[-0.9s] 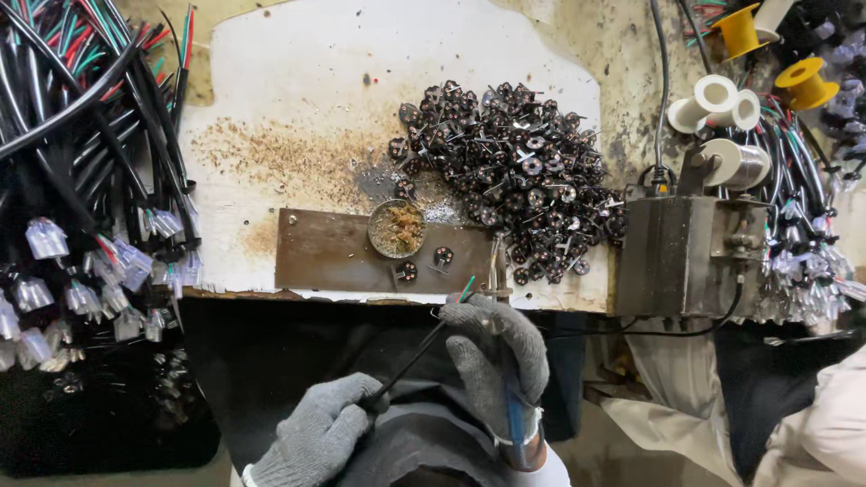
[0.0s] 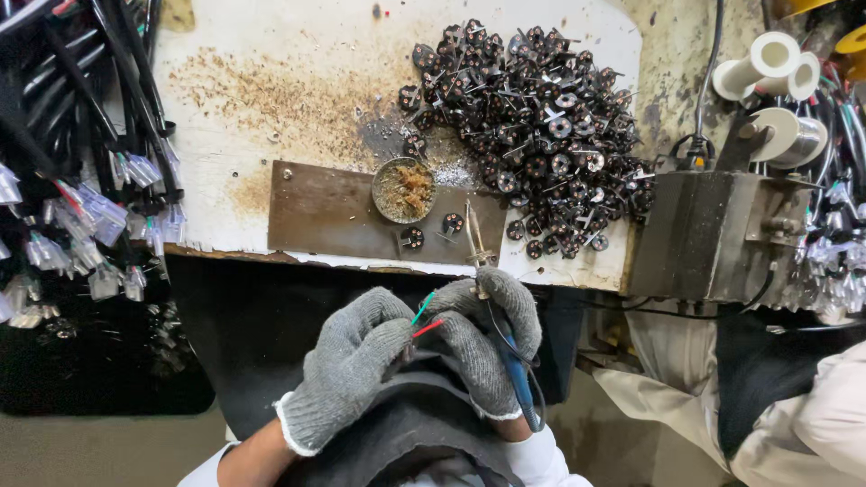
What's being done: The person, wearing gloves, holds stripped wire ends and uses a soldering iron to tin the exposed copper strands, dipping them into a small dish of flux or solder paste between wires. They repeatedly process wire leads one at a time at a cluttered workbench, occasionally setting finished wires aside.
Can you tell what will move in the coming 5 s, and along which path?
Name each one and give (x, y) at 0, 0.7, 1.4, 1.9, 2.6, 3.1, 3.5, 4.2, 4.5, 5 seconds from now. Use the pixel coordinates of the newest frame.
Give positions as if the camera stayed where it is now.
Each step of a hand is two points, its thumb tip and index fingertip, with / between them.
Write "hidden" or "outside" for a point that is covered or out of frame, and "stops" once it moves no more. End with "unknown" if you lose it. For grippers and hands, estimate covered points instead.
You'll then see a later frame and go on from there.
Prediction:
black cable with red, green and white leads: (410, 338) (411, 323) (416, 325) (379, 242) (369, 251) (359, 275) (375, 282) (378, 292) stops
blue-handled soldering iron: (498, 325) (484, 319) (496, 314) (485, 290) (469, 292) (449, 283) (497, 318) (471, 336) (459, 338) (502, 328)
round black contact plate: (413, 238) (413, 238) (413, 238) (413, 238) (413, 238) (413, 240) (403, 243) (399, 251) stops
left hand: (411, 329)/(413, 333) (399, 324)/(404, 320) (411, 323)/(404, 317) (402, 226)/(386, 230) (388, 238)/(370, 245) (377, 265)/(362, 266) (397, 276)/(382, 268) (401, 289)/(385, 273) stops
right hand: (440, 324)/(483, 277) (423, 327)/(446, 292) (445, 306)/(489, 258) (446, 261)/(467, 246) (434, 257)/(437, 250) (422, 258)/(427, 242) (461, 306)/(467, 284) (443, 337)/(448, 307) (439, 339)/(436, 317) (464, 323)/(465, 301)

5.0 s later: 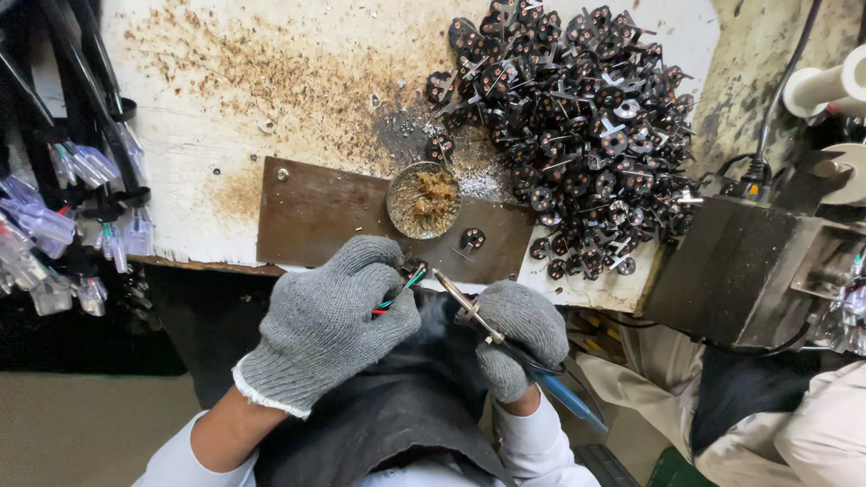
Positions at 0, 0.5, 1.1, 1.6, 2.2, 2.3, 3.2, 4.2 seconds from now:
black cable with red, green and white leads: (387, 303) (389, 303) (388, 300) (390, 296) (393, 293) (393, 293) (398, 290) (405, 321)
blue-handled soldering iron: (514, 350) (477, 356) (488, 355) (553, 291) (505, 287) (510, 287) (521, 278) (502, 332)
round black contact plate: (414, 268) (410, 266) (411, 266) (415, 266) (418, 265) (417, 265) (415, 266) (420, 290)
round black contact plate: (472, 239) (472, 239) (472, 239) (472, 239) (463, 246) (462, 253) (452, 266) (467, 247)
left hand: (413, 300)/(394, 282) (415, 300)/(395, 288) (413, 297)/(397, 278) (414, 294)/(397, 279) (415, 290)/(394, 285) (415, 290)/(394, 283) (415, 295)/(394, 286) (411, 348)/(409, 314)
right hand: (474, 342)/(475, 312) (451, 340)/(460, 315) (458, 341)/(460, 313) (544, 284)/(559, 262) (473, 257)/(505, 230) (472, 262)/(512, 230) (461, 275)/(506, 233) (459, 337)/(488, 310)

